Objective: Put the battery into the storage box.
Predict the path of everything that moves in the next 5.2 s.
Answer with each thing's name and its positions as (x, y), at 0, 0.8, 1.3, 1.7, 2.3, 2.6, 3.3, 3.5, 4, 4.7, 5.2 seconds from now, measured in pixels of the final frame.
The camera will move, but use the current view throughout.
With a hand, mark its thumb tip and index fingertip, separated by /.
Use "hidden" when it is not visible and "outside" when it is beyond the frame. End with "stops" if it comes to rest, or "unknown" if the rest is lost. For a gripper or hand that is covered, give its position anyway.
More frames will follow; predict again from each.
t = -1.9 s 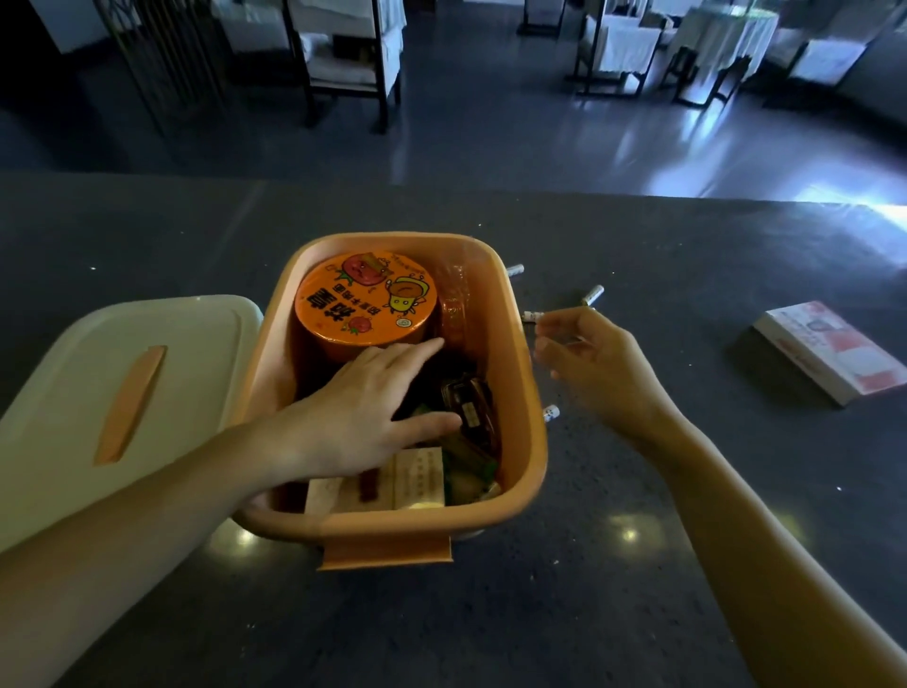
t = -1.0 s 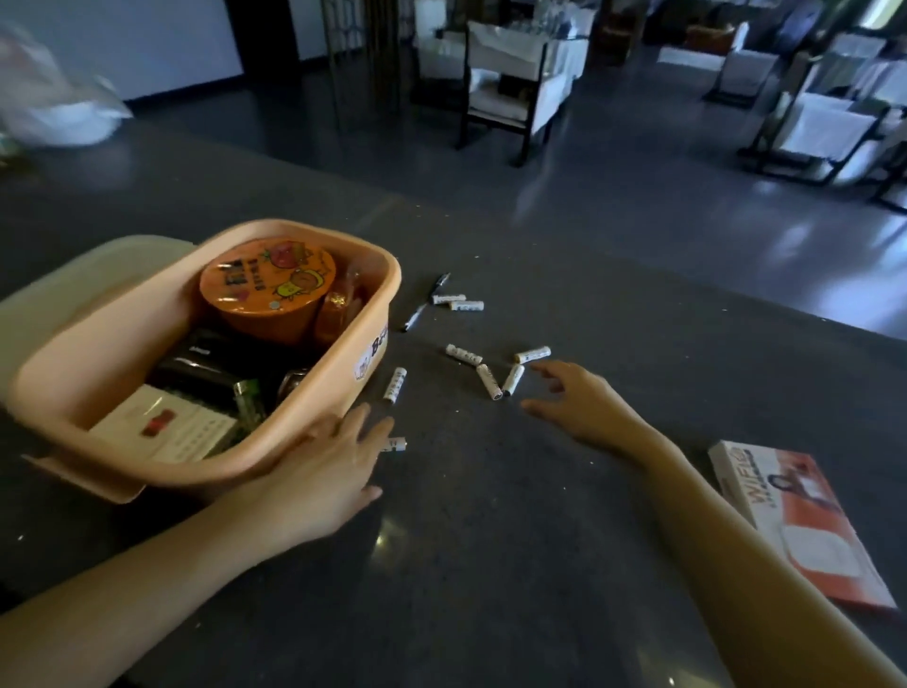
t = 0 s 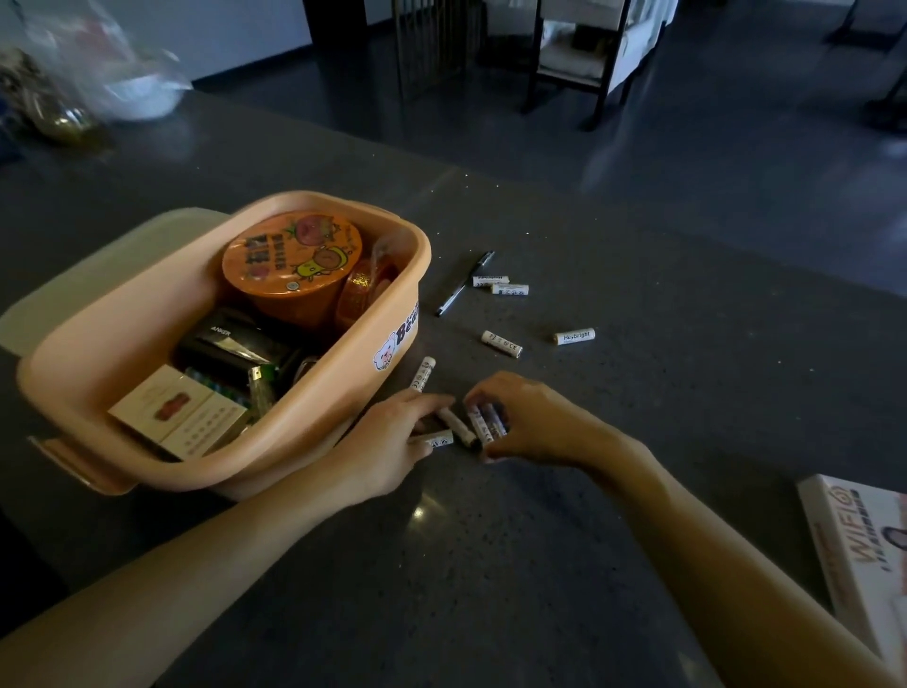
pair of white batteries: (486, 423) (470, 431) (480, 390) (280, 304) (250, 406) (245, 439) hidden hidden hidden hidden hidden
pair of white batteries: (445, 433) (442, 434) (441, 415) (170, 311) (218, 401) (193, 441) hidden hidden hidden hidden hidden
pair of white batteries: (500, 285) (500, 285) (500, 285) (500, 285) (500, 285) (500, 285) (500, 285) (500, 285) (500, 285) (492, 279) (504, 315)
white battery: (422, 374) (422, 374) (422, 374) (422, 374) hidden hidden hidden hidden (461, 370) (469, 365) (450, 369)
white battery: (502, 343) (502, 343) (502, 343) (502, 343) (502, 343) (502, 343) (502, 343) (502, 343) (491, 360) (478, 363) (460, 367)
left hand: (438, 435)/(460, 386) (458, 460)/(451, 399) (460, 439)/(453, 378) (173, 355)/(216, 268) (214, 438)/(265, 386) (221, 427)/(283, 369) (523, 400)/(507, 312) (479, 402)/(448, 333) (482, 377)/(472, 330) (500, 368)/(481, 315) (480, 372)/(466, 316)
right hand: (477, 452)/(458, 400) (466, 461)/(447, 398) (468, 417)/(457, 361) (240, 347)/(263, 260) (164, 418)/(247, 357) (200, 406)/(260, 347) (575, 389)/(582, 346) (547, 367)/(553, 323) (485, 345)/(487, 324) (472, 275)/(487, 269) (493, 334)/(493, 283)

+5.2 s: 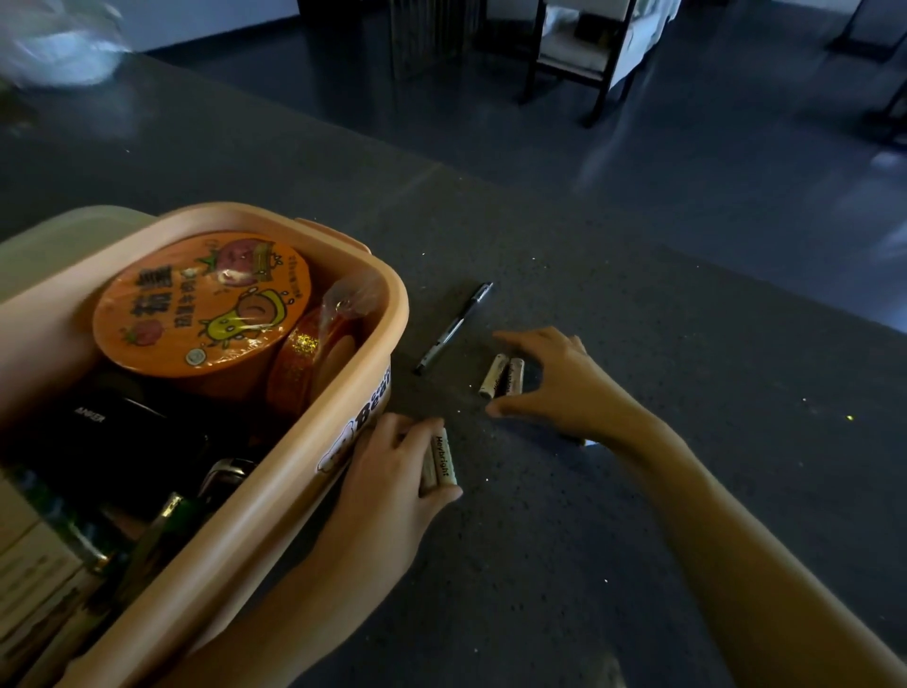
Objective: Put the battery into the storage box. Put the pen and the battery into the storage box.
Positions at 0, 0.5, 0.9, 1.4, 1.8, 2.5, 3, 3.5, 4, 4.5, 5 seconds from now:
black and clear pen: (453, 328) (453, 328) (453, 328) (453, 328) (453, 328) (453, 328) (453, 328) (479, 324) (549, 513) outside (616, 610)
pair of white batteries: (503, 376) (503, 384) (538, 340) (16, 470) (54, 590) hidden hidden hidden hidden hidden hidden
white battery: (429, 462) (433, 463) (485, 518) outside (90, 516) hidden hidden hidden hidden hidden hidden
white battery: (444, 457) (448, 460) (514, 517) outside (103, 529) hidden hidden hidden hidden hidden hidden
white battery: (588, 441) (588, 441) (588, 441) (588, 441) (588, 441) (588, 441) (588, 441) (594, 431) (652, 516) outside (727, 680)
left hand: (470, 466)/(455, 386) (473, 469)/(458, 395) (569, 585)/(556, 412) outside/(40, 375) (70, 573)/(157, 498) (321, 570)/(378, 466) (520, 407)/(486, 334) (470, 360)/(475, 337) (558, 557)/(576, 463) outside/(712, 619) (574, 630)/(582, 617)
right hand: (488, 403)/(491, 330) (489, 407)/(490, 348) (510, 386)/(510, 278) (7, 516)/(68, 365) (44, 604)/(129, 500) (537, 569)/(566, 489) (584, 465)/(611, 404) (577, 448)/(597, 399) (646, 516)/(652, 503) outside/(731, 628) outside/(715, 589)

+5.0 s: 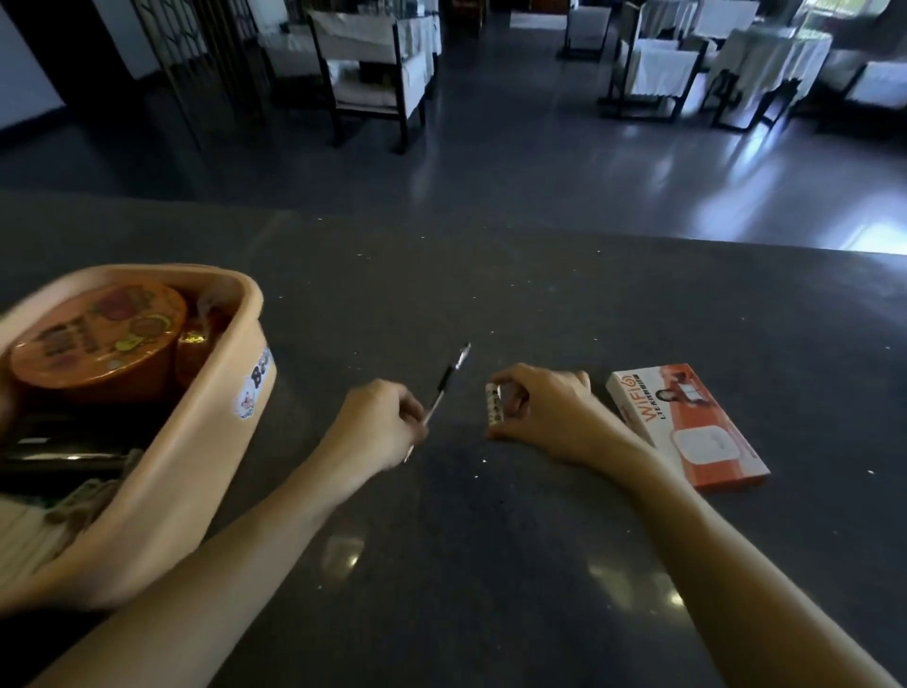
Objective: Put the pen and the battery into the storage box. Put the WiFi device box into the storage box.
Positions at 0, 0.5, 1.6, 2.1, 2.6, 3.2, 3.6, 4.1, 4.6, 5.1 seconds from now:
white and orange WiFi device box: (689, 424) (689, 424) (689, 424) (666, 417) (646, 411) (281, 349) (13, 425) (72, 465) (95, 454) (91, 442)
black and clear pen: (437, 401) outside outside hidden hidden hidden hidden hidden hidden hidden
white battery: (495, 406) (86, 362) hidden hidden hidden hidden hidden hidden hidden hidden
left hand: (423, 425)/(426, 418) (0, 424)/outside (254, 437)/(258, 353) (598, 528)/(572, 442) (585, 539)/(565, 451) (135, 452)/(146, 391) outside outside outside/(39, 363) outside/(37, 361)
right hand: (477, 423)/(484, 373) (32, 410)/(84, 323) (294, 440)/(335, 367) (660, 469)/(687, 395) (643, 460)/(670, 386) (228, 403)/(288, 297) outside (11, 552)/outside (5, 503)/(45, 385) (21, 454)/(123, 352)

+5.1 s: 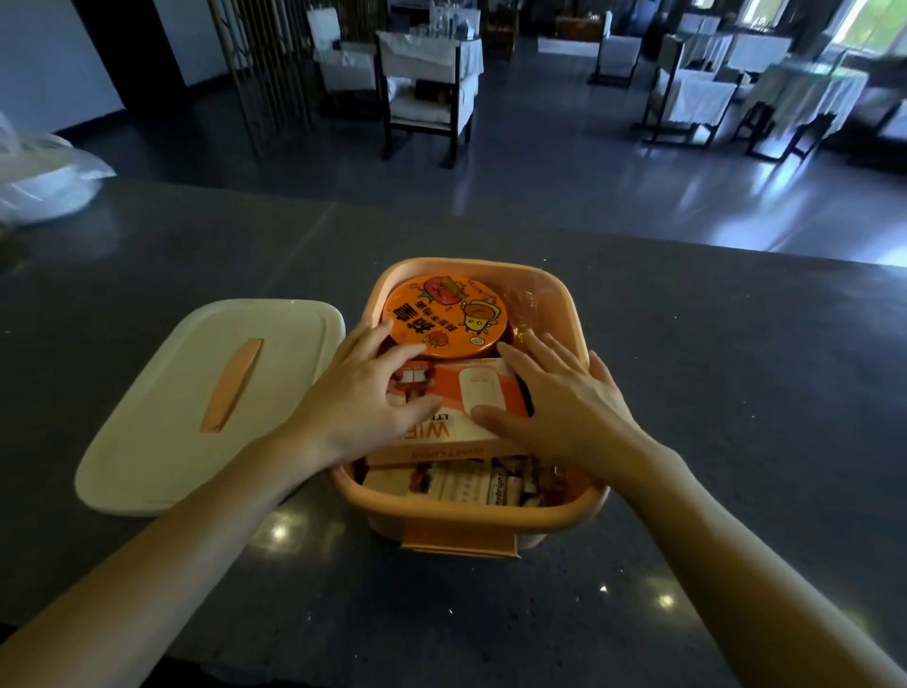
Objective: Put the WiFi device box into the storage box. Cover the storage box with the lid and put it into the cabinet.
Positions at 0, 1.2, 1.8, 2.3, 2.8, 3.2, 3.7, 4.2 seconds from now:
orange storage box: (471, 401) (528, 408) (543, 409) (540, 400) (555, 406) stops
white lid with orange handle: (224, 390) (224, 390) (224, 390) (224, 390) (224, 390) (223, 396) (213, 394) (182, 377)
white and orange WiFi device box: (451, 409) (585, 402) stops
left hand: (448, 394)/(428, 336) (465, 362)/(382, 324) (479, 367)/(421, 315) (469, 358)/(425, 308) (357, 340)/(298, 288) (189, 391)/(147, 364) (140, 348)/(102, 323) (96, 314)/(73, 324)
right hand: (473, 409)/(498, 331) (601, 351)/(622, 299) (627, 351)/(662, 311) (635, 357)/(669, 316) (468, 272)/(500, 230) (226, 400)/(295, 374) (253, 373)/(326, 346) (221, 349)/(314, 310)

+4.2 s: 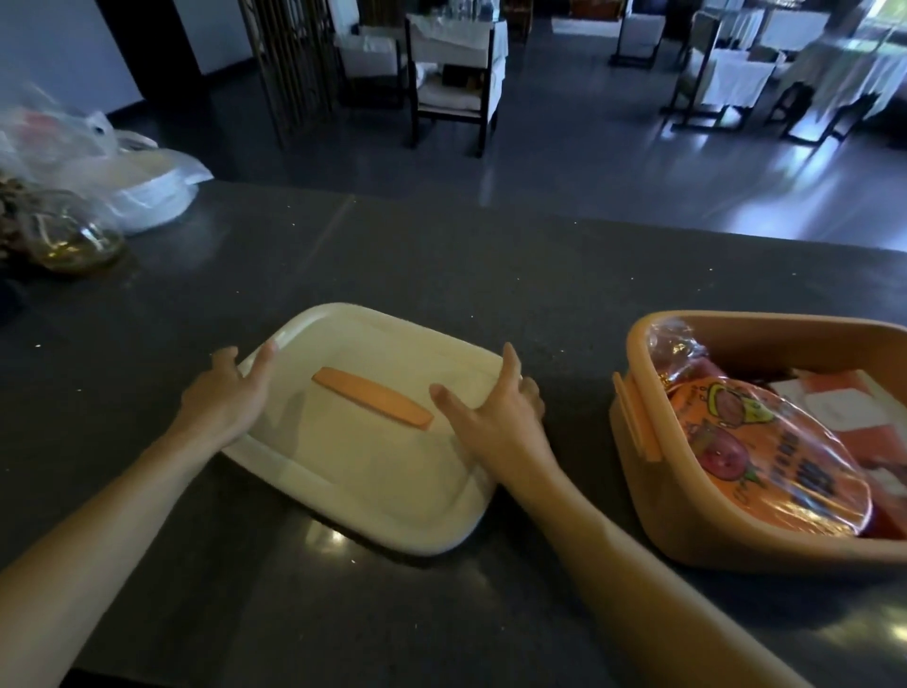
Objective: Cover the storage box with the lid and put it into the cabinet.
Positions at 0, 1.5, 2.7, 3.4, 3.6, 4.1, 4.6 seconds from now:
orange storage box: (779, 440) (779, 440) (779, 440) (779, 440) (779, 440) (779, 440) (755, 543)
white lid with orange handle: (374, 411) (827, 417) (784, 414) (791, 414) (796, 415) (795, 413) (787, 414)
left hand: (274, 341)/(232, 349) (850, 394)/(742, 301) (714, 372)/(600, 314) (716, 374)/(602, 323) (706, 374)/(621, 308) (712, 376)/(638, 311) (743, 377)/(650, 330)
right hand: (435, 384)/(516, 336) outside/(904, 309) outside outside outside outside outside

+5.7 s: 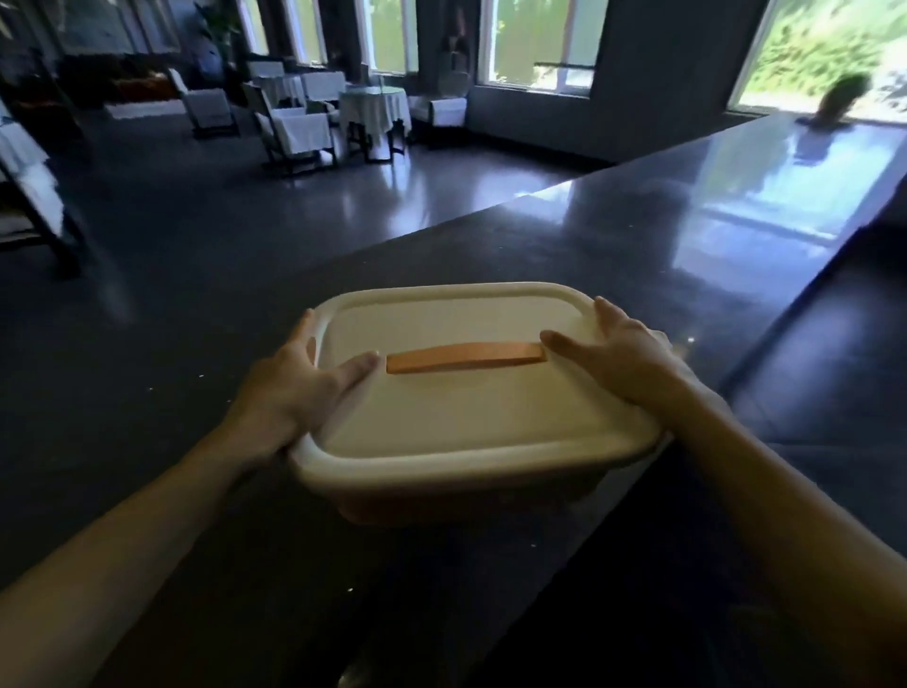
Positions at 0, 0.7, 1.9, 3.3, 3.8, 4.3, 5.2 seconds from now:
orange storage box: (475, 499) (878, 415) outside outside outside outside outside
white lid with orange handle: (468, 373) outside outside outside outside outside outside
left hand: (377, 346)/(310, 301) (883, 246)/(814, 210) outside unknown
right hand: (548, 329)/(590, 292) outside outside outside outside outside outside

